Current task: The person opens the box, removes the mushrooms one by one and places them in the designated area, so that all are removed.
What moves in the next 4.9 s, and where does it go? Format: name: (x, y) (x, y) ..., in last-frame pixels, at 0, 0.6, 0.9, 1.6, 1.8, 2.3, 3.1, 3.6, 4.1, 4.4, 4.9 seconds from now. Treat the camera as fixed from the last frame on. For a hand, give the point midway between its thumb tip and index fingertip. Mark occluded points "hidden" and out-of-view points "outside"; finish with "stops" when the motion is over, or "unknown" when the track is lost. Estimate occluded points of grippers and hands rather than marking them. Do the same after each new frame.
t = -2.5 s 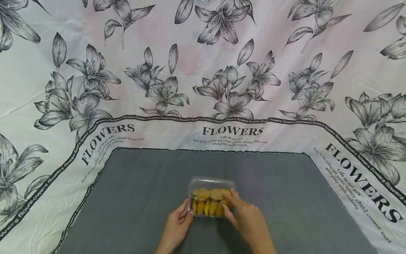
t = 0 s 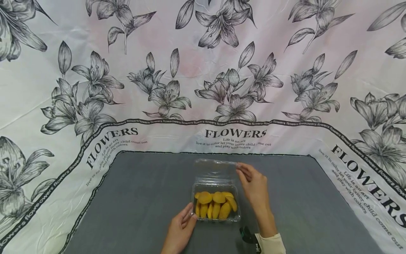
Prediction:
right hand: (240, 166) (240, 168) (239, 170) (238, 172) (237, 173) (237, 174) stops

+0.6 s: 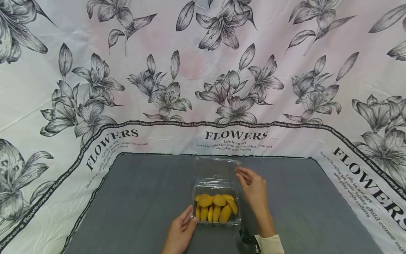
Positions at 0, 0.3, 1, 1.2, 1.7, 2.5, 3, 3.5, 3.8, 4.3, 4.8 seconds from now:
right hand: (240, 170) (240, 172) (238, 175) (238, 175) (237, 177) (237, 177) (237, 177) (237, 179) (237, 179) (239, 179) (238, 186)

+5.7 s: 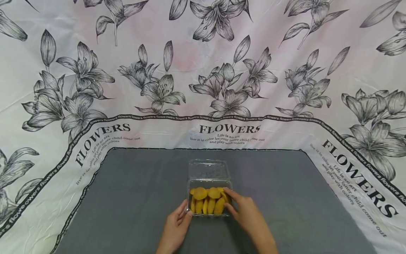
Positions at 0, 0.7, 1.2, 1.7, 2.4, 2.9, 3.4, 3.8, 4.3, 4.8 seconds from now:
thick yellow mushroom: (221, 202) (223, 199) (227, 198) (235, 195) (241, 192) (243, 191) (242, 189) stops
right hand: (227, 196) (229, 190) (231, 185) (238, 182) (243, 180) stops

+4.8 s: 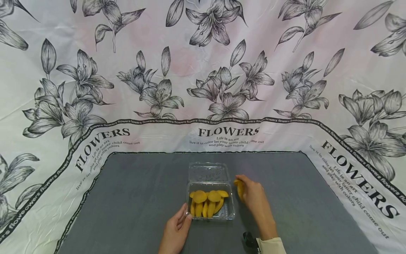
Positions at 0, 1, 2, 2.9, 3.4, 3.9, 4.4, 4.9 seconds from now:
right hand: (243, 180) (242, 182) (237, 179) (222, 193) (218, 196) stops

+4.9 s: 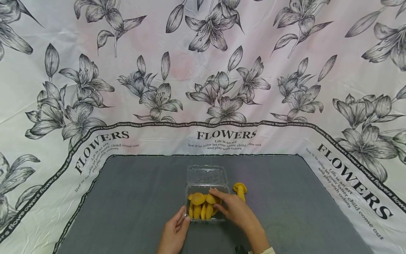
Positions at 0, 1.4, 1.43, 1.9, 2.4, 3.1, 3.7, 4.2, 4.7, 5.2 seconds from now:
slender yellow mushroom: (210, 206) (213, 203) (213, 203) (216, 202) (217, 201) (226, 196) (231, 194) (238, 191) (244, 189) (250, 189)
right hand: (214, 198) (217, 193) (217, 193) (218, 191) (219, 189) (228, 185) (233, 184) (240, 181) (246, 179) (252, 179)

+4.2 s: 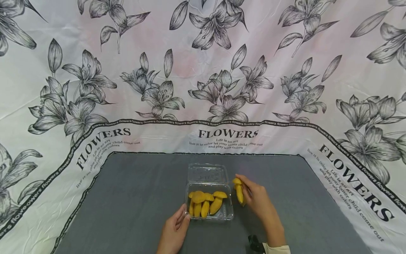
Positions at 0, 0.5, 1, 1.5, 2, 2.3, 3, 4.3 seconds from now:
slender yellow mushroom: (239, 190) (245, 188) (251, 189) (254, 190) (255, 192) stops
right hand: (241, 180) (248, 178) (253, 179) (256, 180) (257, 182) (257, 183) stops

